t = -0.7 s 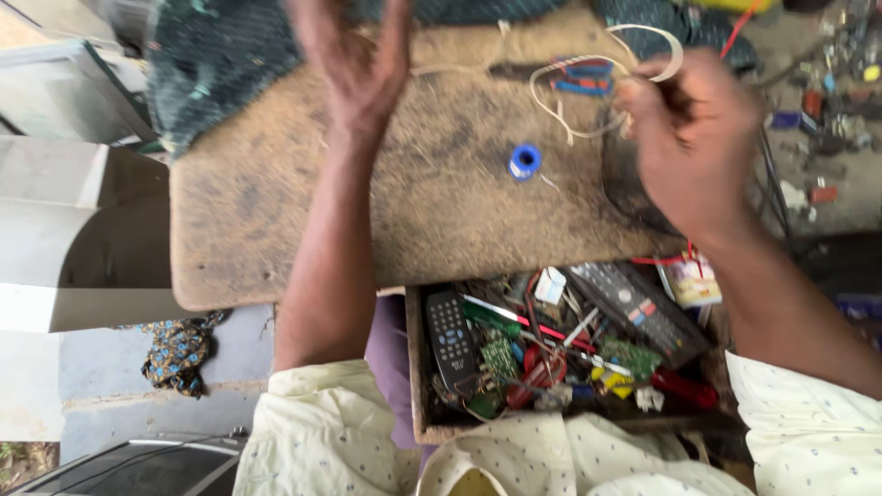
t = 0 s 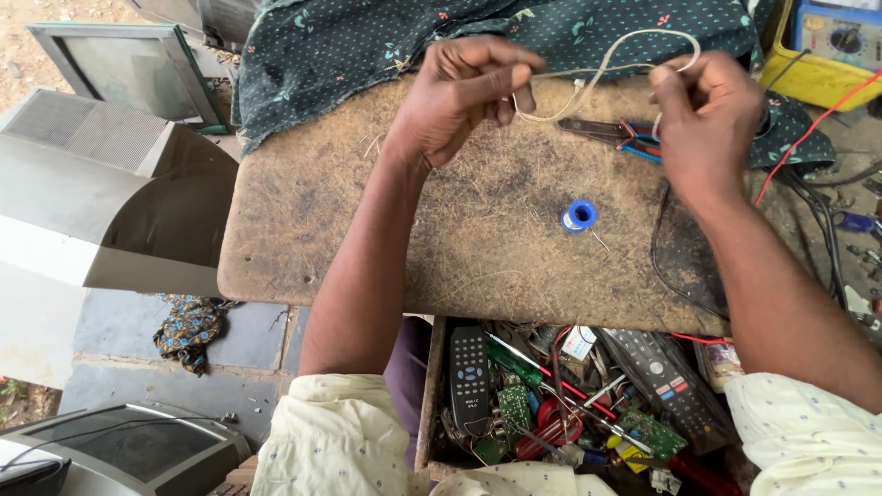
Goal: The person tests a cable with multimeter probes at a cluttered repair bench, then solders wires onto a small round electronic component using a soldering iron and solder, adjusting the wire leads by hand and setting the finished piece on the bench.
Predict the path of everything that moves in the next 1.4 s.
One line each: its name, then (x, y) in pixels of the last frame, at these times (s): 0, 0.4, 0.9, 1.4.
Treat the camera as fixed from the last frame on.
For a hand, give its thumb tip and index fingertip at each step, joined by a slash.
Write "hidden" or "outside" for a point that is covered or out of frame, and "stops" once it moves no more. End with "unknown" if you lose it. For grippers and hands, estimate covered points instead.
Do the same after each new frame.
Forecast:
short cream wire: (637, 34) (618, 55) (605, 80) (577, 127)
thin grey-white wire: (593, 70) (578, 50) (457, 33) hidden
left hand: (526, 74)/(537, 63) (515, 63)/(533, 41) (404, 0)/(413, 14) (579, 101)/(580, 103)
right hand: (659, 78)/(661, 85) (638, 93)/(640, 93) (605, 117)/(604, 126) (585, 133)/(589, 121)

